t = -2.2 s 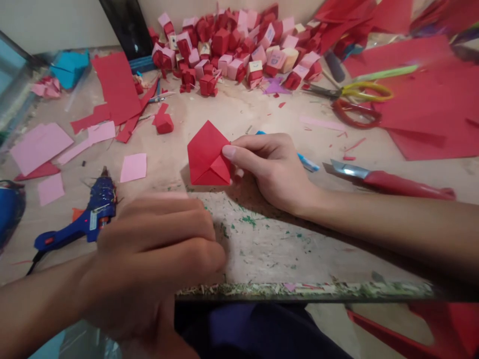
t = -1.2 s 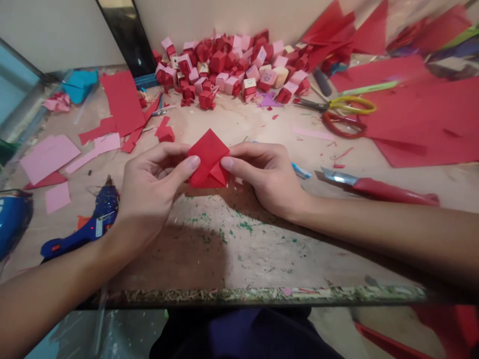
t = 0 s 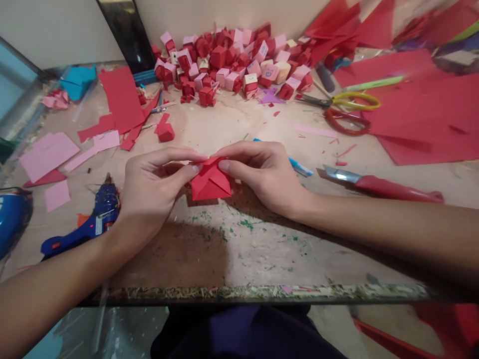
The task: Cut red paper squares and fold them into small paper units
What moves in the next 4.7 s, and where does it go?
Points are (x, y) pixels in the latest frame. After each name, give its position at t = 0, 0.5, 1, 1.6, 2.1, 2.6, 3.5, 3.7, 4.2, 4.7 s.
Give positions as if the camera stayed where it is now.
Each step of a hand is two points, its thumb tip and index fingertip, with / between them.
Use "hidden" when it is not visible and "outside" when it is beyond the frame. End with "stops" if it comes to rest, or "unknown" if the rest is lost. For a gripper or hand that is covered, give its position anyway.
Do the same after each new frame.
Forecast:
folded red paper square: (210, 181) (208, 181) (212, 163) (202, 162) (203, 162) (205, 163) (206, 167) (206, 169) (200, 163) (192, 157)
left hand: (206, 164)/(208, 161) (201, 164)/(206, 161) (217, 163)/(203, 144) (211, 163)/(212, 161) (211, 163)/(214, 152) (210, 164)/(212, 172) (212, 169)/(217, 169) (212, 173)/(215, 175) (209, 164)/(212, 166) (203, 154)/(204, 162)
right hand: (215, 164)/(212, 163) (218, 155)/(213, 168) (215, 148)/(217, 161) (207, 168)/(209, 169) (209, 164)/(212, 172) (208, 165)/(212, 174) (213, 156)/(218, 168) (215, 155)/(219, 168) (208, 168)/(214, 178) (207, 165)/(211, 180)

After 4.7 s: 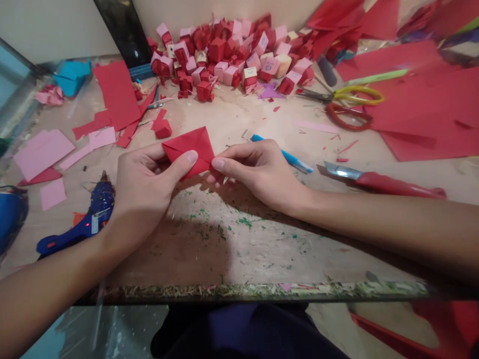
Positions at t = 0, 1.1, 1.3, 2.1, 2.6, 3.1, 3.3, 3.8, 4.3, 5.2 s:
folded red paper square: (189, 154) (202, 157) (203, 159) (206, 165) (207, 167) (204, 172) (205, 177) (206, 170) (210, 157) (210, 154)
left hand: (200, 150)/(201, 158) (211, 159)/(213, 156) (211, 163)/(208, 159) (204, 163)/(209, 150) (208, 161)/(210, 150) (208, 168)/(208, 160) (202, 171)/(211, 166) (205, 171)/(208, 156) (203, 156)/(193, 152) (205, 153)/(197, 145)
right hand: (204, 161)/(209, 177) (207, 162)/(210, 165) (209, 163)/(211, 165) (212, 163)/(211, 167) (210, 166)/(208, 168) (208, 165)/(204, 167) (212, 155)/(207, 173) (207, 168)/(204, 165) (210, 160)/(210, 150) (210, 159)/(210, 153)

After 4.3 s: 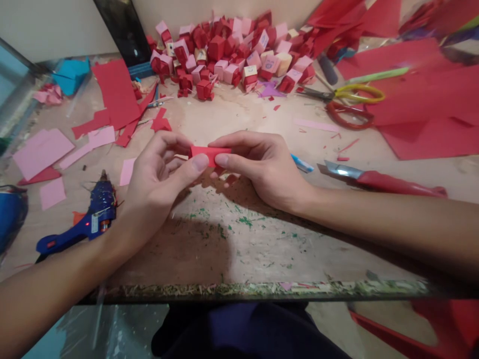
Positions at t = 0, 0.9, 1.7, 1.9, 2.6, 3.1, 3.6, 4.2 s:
folded red paper square: (210, 157) (210, 153) (209, 163) (209, 164) (215, 179) (212, 169) (207, 163) (210, 157)
left hand: (203, 155)/(193, 151) (205, 152)/(197, 144) (207, 162)/(212, 158) (205, 159)/(211, 156) (210, 166)/(219, 172) (209, 157)/(217, 164) (201, 150)/(208, 161) (202, 145)/(208, 157)
right hand: (210, 159)/(210, 149) (210, 158)/(210, 152) (205, 163)/(205, 164) (206, 162)/(208, 166) (206, 166)/(211, 170) (206, 163)/(209, 176) (202, 166)/(207, 185) (198, 170)/(209, 183)

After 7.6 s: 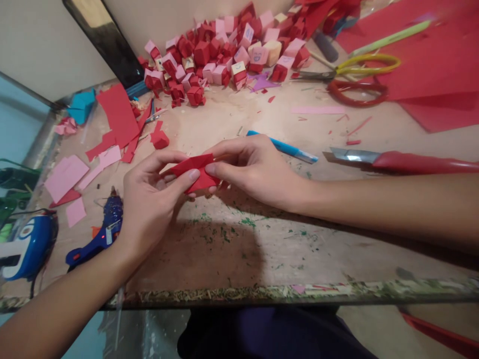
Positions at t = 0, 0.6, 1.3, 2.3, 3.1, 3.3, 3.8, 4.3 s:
folded red paper square: (195, 174) (194, 175) (199, 163) (199, 168) (204, 178) (197, 180) (191, 185) (191, 184)
left hand: (202, 168)/(190, 160) (206, 177)/(196, 156) (198, 161)/(193, 152) (196, 166)/(197, 163) (200, 171)/(205, 172) (200, 171)/(205, 173) (193, 167)/(196, 174) (197, 168)/(198, 173)
right hand: (203, 170)/(195, 170) (195, 168)/(196, 166) (200, 164)/(198, 159) (196, 176)/(203, 190) (208, 164)/(203, 168) (207, 171)/(205, 174) (195, 181)/(208, 181) (196, 179)/(201, 180)

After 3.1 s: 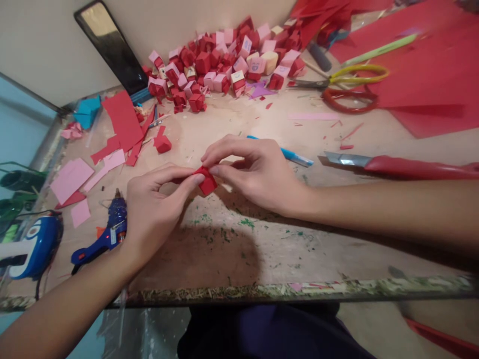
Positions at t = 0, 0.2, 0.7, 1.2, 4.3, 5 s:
folded red paper square: (205, 181) (199, 183) (193, 187) (193, 187) (211, 167) (205, 166)
right hand: (209, 167)/(204, 171) (208, 174)/(206, 177) (197, 183)/(209, 184) (198, 182)/(202, 183) unknown

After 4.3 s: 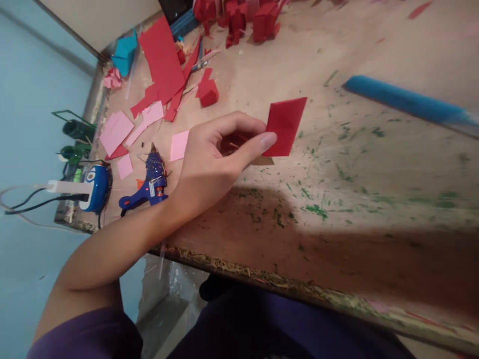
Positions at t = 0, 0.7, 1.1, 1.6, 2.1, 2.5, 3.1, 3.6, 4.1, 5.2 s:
folded red paper square: (284, 127) (279, 122) (266, 111) (270, 119) (265, 116) (261, 113) (266, 106) (270, 113) stops
left hand: (271, 130)/(268, 141) (271, 128)/(265, 138) (265, 115)/(258, 124) (271, 118)/(263, 130) (261, 119)/(256, 134) (270, 116)/(261, 132) (257, 108)/(245, 110) (262, 116)/(251, 113) (263, 120)/(250, 118) (259, 121)/(243, 103)

